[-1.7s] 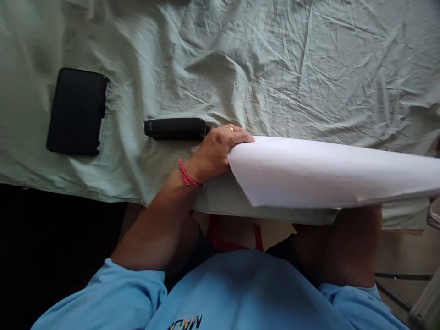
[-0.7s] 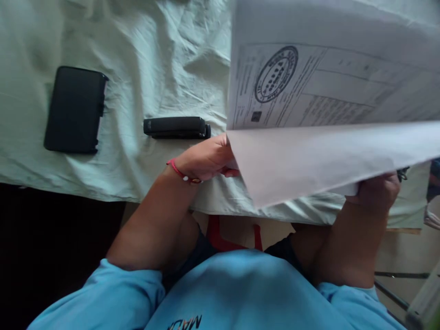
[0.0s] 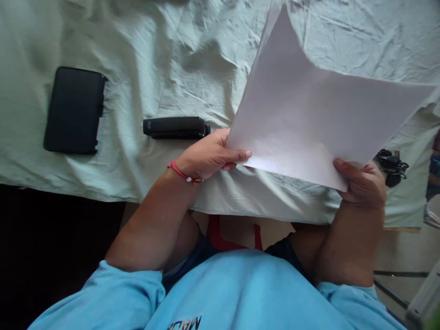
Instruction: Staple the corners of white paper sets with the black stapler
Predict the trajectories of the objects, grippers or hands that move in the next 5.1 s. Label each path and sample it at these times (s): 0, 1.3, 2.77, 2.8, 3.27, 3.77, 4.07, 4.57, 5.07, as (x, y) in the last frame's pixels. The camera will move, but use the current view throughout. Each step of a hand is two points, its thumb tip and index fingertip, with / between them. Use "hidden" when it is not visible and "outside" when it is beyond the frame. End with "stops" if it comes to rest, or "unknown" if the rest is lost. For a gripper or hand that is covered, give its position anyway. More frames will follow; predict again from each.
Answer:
stack of white paper sheets: (320, 115) (290, 109) (299, 113) (298, 113) (302, 111) (320, 116) (301, 127) (308, 121) (317, 116)
black stapler: (176, 128) (178, 127) (184, 134) (184, 133) (181, 125) (164, 122) stops
left hand: (260, 156)/(244, 158) (188, 117)/(192, 125) (203, 124)/(203, 128) (203, 124)/(204, 128) (210, 119)/(195, 119) (239, 121)/(231, 114) (244, 117)/(248, 129) (245, 119)/(250, 124) (247, 126)/(251, 127)
right hand: (334, 160)/(342, 158) (309, 150)/(316, 147) (315, 150)/(324, 148) (314, 150)/(324, 148) (318, 150)/(329, 146) (341, 161)/(351, 159) (337, 156)/(336, 153) (348, 153)/(348, 150) (356, 152)/(356, 148)

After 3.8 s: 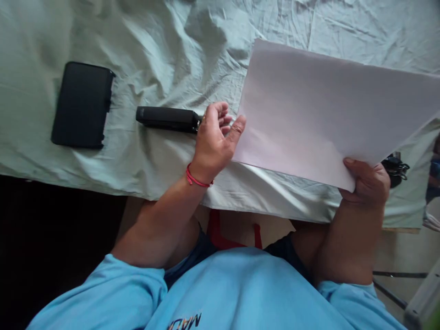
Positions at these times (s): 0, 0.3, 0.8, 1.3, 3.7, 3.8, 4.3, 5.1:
stack of white paper sheets: (324, 115) (305, 126) (312, 120) (321, 115) (330, 119) (320, 124) (312, 111) (310, 115)
left hand: (245, 118)/(236, 112) (249, 115)/(253, 127) (250, 117)/(254, 123) (252, 124)/(256, 125) (256, 135)/(251, 140) (255, 135)/(255, 140) (246, 137)/(247, 133) (227, 134)/(227, 114)
right hand: (344, 161)/(353, 158) (339, 155)/(339, 153) (350, 152)/(350, 150) (358, 151)/(358, 148) (339, 161)/(347, 157) (337, 162)/(343, 157) (328, 165)/(337, 159) (326, 155)/(335, 155)

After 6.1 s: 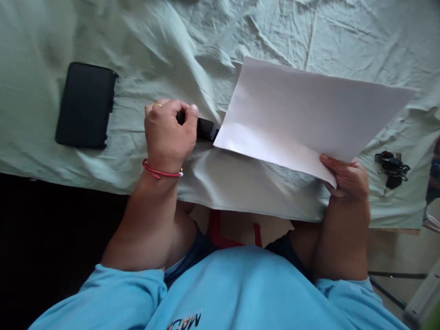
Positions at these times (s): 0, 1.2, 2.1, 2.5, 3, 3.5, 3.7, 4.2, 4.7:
stack of white paper sheets: (304, 117) (301, 112) (322, 117) (314, 125) (325, 118) (326, 116) (324, 116) (324, 116) (327, 108)
black stapler: (186, 125) (188, 128) (171, 116) stops
left hand: (193, 108)/(195, 117) (210, 118)/(213, 116) (244, 136)/(246, 120) (242, 128)/(234, 138) (252, 140)/(239, 142) (242, 118)/(238, 144) (238, 121)/(232, 136) (235, 124)/(229, 136) (246, 137)/(236, 135)
right hand: (318, 156)/(326, 152) (314, 153)/(323, 149) (339, 164)/(350, 159) (340, 152)/(341, 149) (346, 151)/(350, 147) (347, 151)/(351, 148) (346, 151)/(351, 149) (345, 152)/(350, 149) (351, 153)/(356, 148)

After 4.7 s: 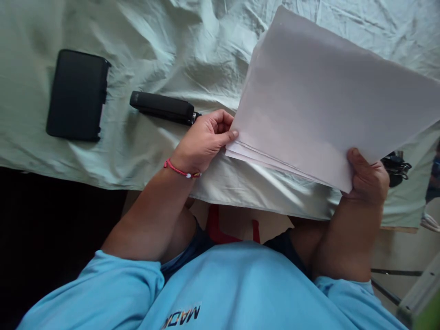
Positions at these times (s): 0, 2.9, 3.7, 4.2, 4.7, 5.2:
stack of white paper sheets: (329, 103) (319, 115) (323, 91) (341, 126) (318, 103) (304, 115)
left hand: (244, 132)/(234, 130) (252, 134)/(251, 126) (252, 139)/(248, 124) (252, 138)/(234, 139) (250, 114)/(246, 118) (247, 111)/(238, 124)
right hand: (351, 150)/(357, 145) (355, 147)/(352, 142) (344, 156)/(352, 148) (340, 164)/(355, 157) (332, 156)/(343, 150) (327, 160)/(334, 155)

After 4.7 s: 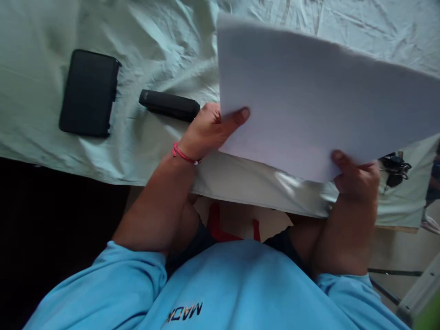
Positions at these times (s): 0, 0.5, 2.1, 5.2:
stack of white paper sheets: (320, 103) (306, 114) (292, 113) hidden
black stapler: (173, 106) (173, 106) (184, 113) (176, 108)
left hand: (254, 112)/(249, 117) (251, 110)/(242, 123) (191, 106)/(190, 101) (318, 147)/(354, 159)
right hand: (332, 154)/(343, 149) (328, 159)/(335, 154) (317, 150)/(323, 145) unknown

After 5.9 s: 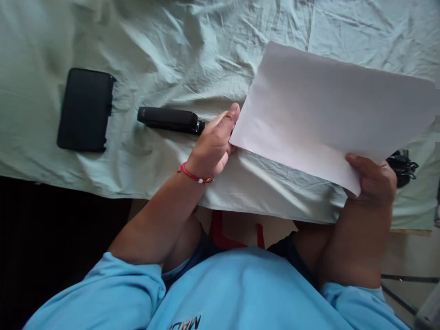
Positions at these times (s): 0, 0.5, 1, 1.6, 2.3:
stack of white paper sheets: (327, 114) (311, 122) (314, 124) (326, 116) (318, 118)
left hand: (239, 101)/(248, 119) (252, 115)/(242, 137) (240, 121)/(236, 133) (250, 138)/(241, 126) (239, 112)/(239, 121)
right hand: (347, 158)/(359, 146) (344, 152)/(344, 149) (344, 149)/(348, 144) (350, 145)/(356, 144) (346, 150)/(351, 146)

